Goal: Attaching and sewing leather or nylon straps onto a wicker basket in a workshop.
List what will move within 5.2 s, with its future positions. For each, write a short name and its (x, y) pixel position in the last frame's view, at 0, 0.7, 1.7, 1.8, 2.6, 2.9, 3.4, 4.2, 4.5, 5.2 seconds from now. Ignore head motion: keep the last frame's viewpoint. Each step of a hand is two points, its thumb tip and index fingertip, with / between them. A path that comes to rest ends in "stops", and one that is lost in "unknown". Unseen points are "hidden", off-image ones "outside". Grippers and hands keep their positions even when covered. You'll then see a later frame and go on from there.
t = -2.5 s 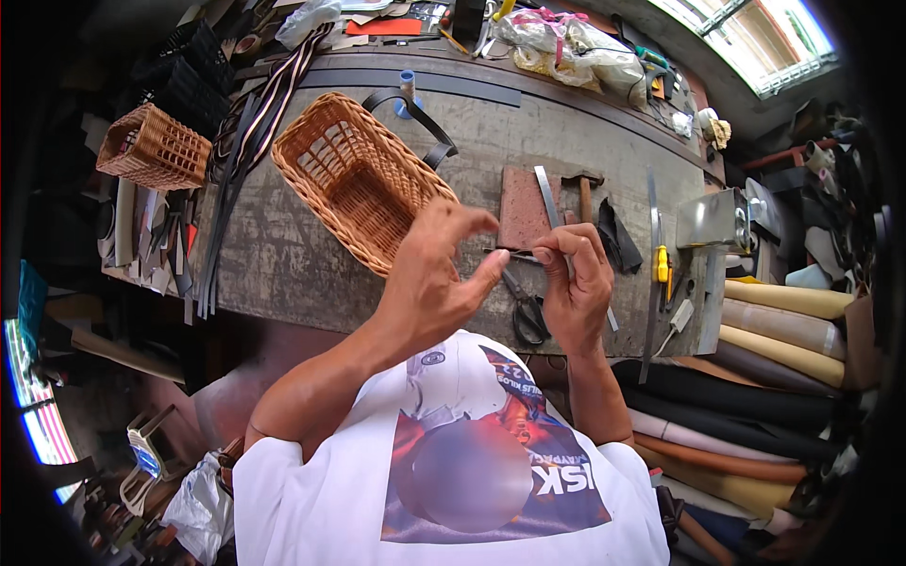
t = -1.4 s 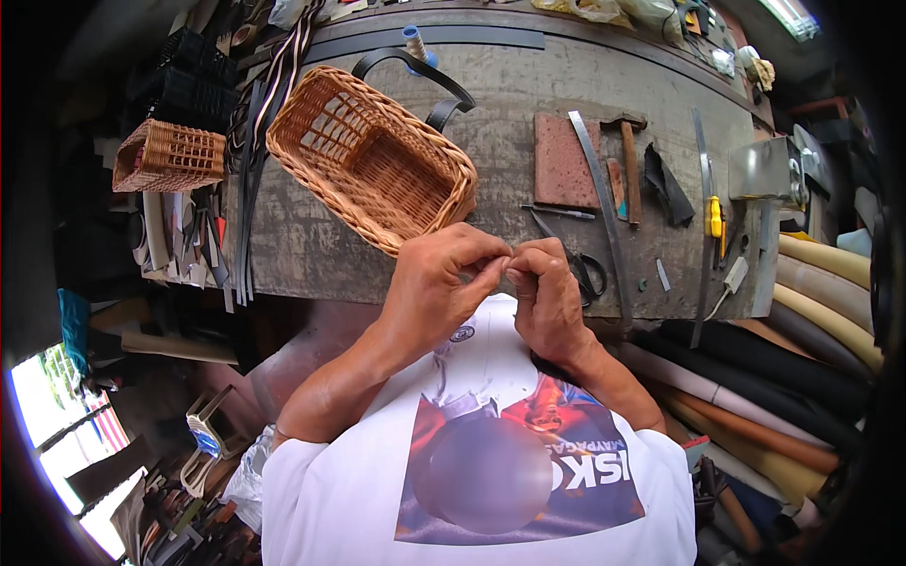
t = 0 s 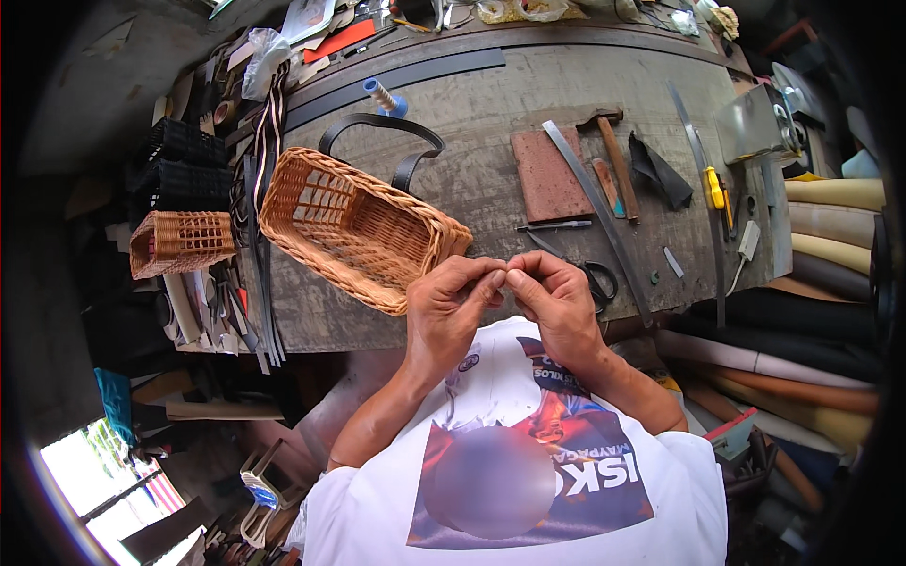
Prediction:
wicker basket with black handle: (362, 229) (362, 229) (362, 229) (362, 229) (362, 229) (362, 229) (362, 229) (362, 229) (363, 223) (303, 229)
needle with thread: (505, 267) (501, 269) (500, 273) (499, 275) (504, 282) (511, 290) (518, 306) (512, 334) (529, 313) (527, 321)
left hand: (500, 280)/(503, 266) (492, 287)/(501, 269) (492, 286)/(497, 269) (490, 285)/(496, 271) (497, 293)/(500, 281) (496, 299)/(500, 276) (508, 315)/(511, 304) (481, 335)/(488, 319) (360, 282)/(351, 236) (222, 198)/(244, 209)
right hand: (514, 275)/(505, 275) (513, 274)/(506, 273) (509, 278)/(500, 277) (510, 278)/(501, 278) (512, 291)/(507, 283) (528, 292)/(522, 294) (527, 309)/(527, 309) (541, 346)/(538, 339) (551, 336)/(544, 339) (533, 338)/(529, 338)

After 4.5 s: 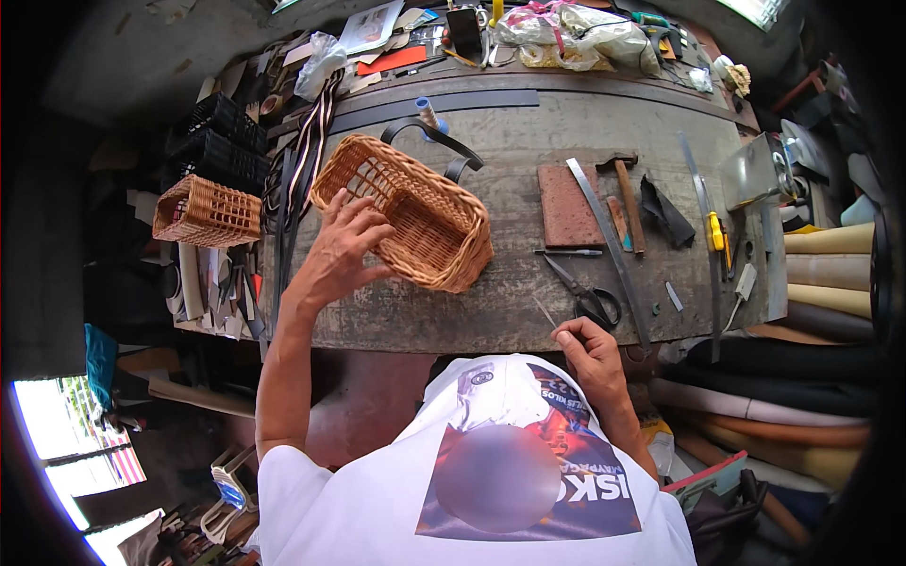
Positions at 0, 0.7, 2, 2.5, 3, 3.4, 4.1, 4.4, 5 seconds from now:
wicker basket with black handle: (405, 214) (340, 215) (420, 243) stops
needle with thread: (545, 313) (541, 322) hidden hidden (578, 308) (697, 361) (759, 294) (770, 298) (734, 248)
left hand: (393, 266)/(395, 221) (276, 167)/(291, 185) (370, 263)/(391, 272) (320, 289)/(313, 278) (394, 306)/(408, 286) (449, 378)/(461, 392) (356, 337)/(361, 339) (384, 338)/(386, 337) (455, 332)/(459, 327)
right hand: (564, 335)/(557, 339) (546, 337)/(543, 339) (528, 249)/(528, 252) (523, 250)/(530, 251) (585, 324)/(575, 324) (826, 339)/(813, 320) (827, 258)/(821, 262) (816, 260)/(810, 260) (748, 239)/(743, 234)

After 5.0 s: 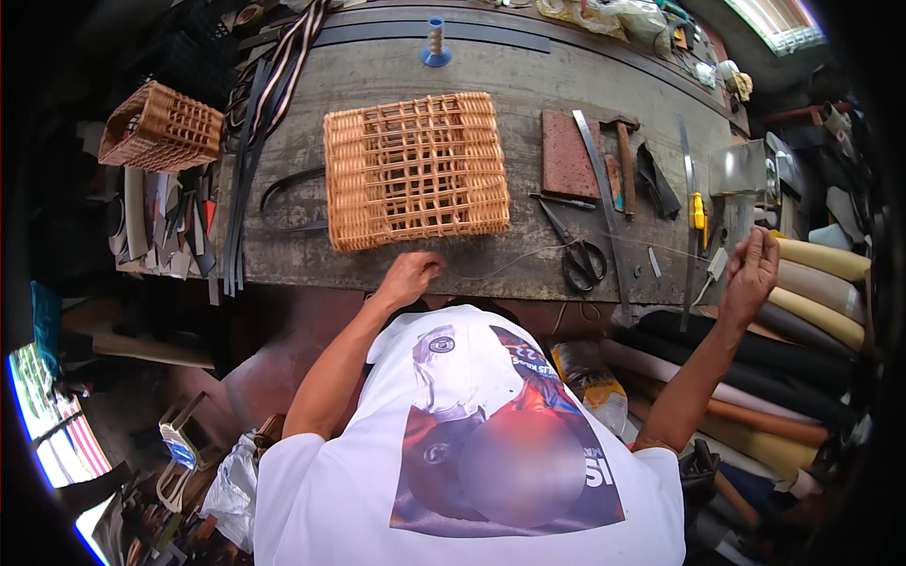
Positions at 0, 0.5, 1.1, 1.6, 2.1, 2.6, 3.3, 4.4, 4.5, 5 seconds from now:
black leather strap: hidden hidden (258, 169) (244, 165) (260, 161) (254, 210) (269, 218) (282, 210) stops
left hand: (440, 270)/(444, 265) (328, 268)/(327, 261) (254, 250)/(249, 246) (268, 202)/(273, 190) (302, 192)/(299, 184) (180, 195)/(186, 189) (312, 214)/(311, 189) (354, 217)/(356, 200) stops
right hand: (757, 233)/(753, 228) (570, 222)/(575, 208) (432, 220)/(435, 206) (290, 245)/(296, 242) (328, 242)/(323, 240) (405, 225)/(405, 219) (393, 205)/(396, 199) (407, 213)/(407, 203) (512, 193)/(515, 184) (625, 235)/(635, 228)

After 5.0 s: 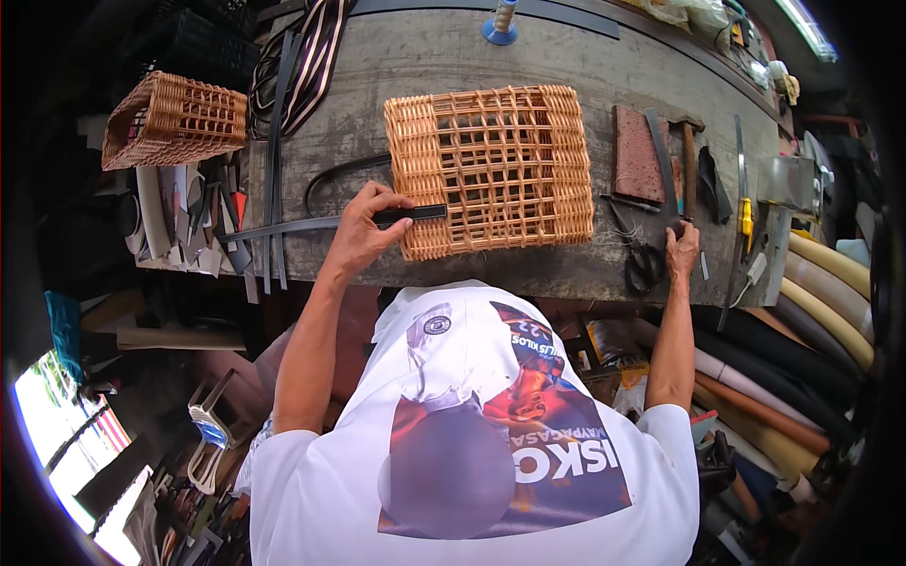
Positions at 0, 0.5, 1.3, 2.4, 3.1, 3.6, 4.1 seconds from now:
black leather strap: (326, 222) (319, 223) (349, 222) (329, 226) (323, 232) (317, 233) (315, 235)
steel ruler: (670, 191) (500, 313) (456, 318) (458, 323) (614, 281) (639, 191) (637, 203)
right hand: (673, 228)/(683, 222) (509, 368)/(526, 350) (455, 359)/(475, 348) (455, 362)/(476, 351) (587, 323)/(608, 317) (649, 214)/(659, 202) (449, 245)/(433, 221)

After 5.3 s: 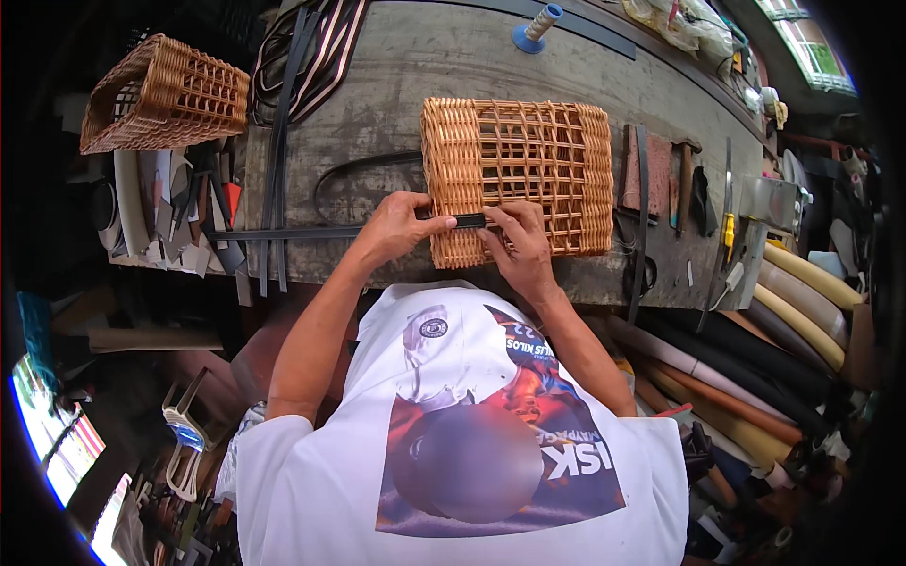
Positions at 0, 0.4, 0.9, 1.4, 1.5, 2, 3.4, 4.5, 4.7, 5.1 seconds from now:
wicker basket with black handle: (518, 180) (518, 180) (516, 181) (514, 178) (512, 177) (461, 125) stops
needle with thread: hidden hidden hidden hidden hidden hidden (543, 255) (493, 204) stops
black leather strap: (344, 232) (336, 235) (339, 233) (325, 236) (318, 237) (432, 261) (434, 277) (437, 262) stops
left hand: (455, 224)/(442, 214) (456, 221)/(445, 217) (472, 221)/(461, 193) (463, 229)/(467, 198) (460, 229)/(462, 197) (452, 192)/(438, 174) (472, 194)/(459, 171) (465, 202)/(463, 198) (462, 213)/(462, 210) (465, 206)/(461, 196)
right hand: (494, 230)/(500, 204) (486, 228)/(488, 209) (483, 228)/(486, 212) (568, 255)/(591, 237) (569, 257)/(598, 240) (638, 203)/(640, 194) (539, 274)/(537, 260) (482, 243)/(478, 224) stops

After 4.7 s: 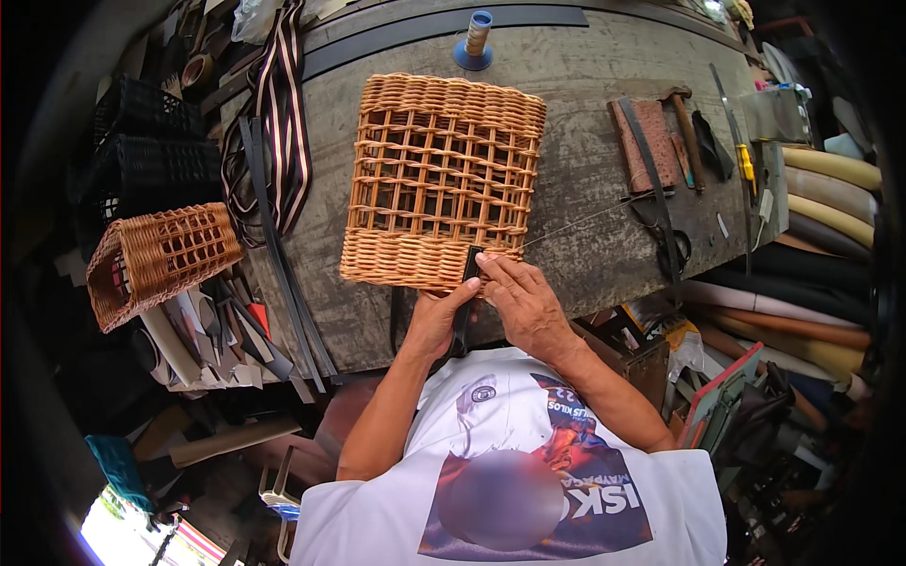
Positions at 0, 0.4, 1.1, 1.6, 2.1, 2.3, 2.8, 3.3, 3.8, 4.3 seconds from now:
needle with thread: (500, 256) (500, 256) (800, 354) (618, 279) (493, 248) (490, 250) (484, 256) (481, 251) stops
left hand: (474, 276)/(475, 269) (475, 267)/(469, 254) (469, 257)/(456, 238) (477, 256)/(462, 234) (475, 260)/(464, 245) (476, 261)/(464, 246) (476, 261)/(463, 246) (476, 262)/(463, 244) (474, 259)/(466, 245) (477, 256)/(465, 236)
right hand: (501, 300)/(490, 281) (501, 298)/(491, 281) (794, 354)/(800, 347) (626, 287)/(628, 276) (507, 256)/(509, 248) (504, 259)/(503, 251) (502, 270)/(497, 261) (499, 266)/(489, 255) (493, 257)/(489, 246) (503, 260)/(489, 245)

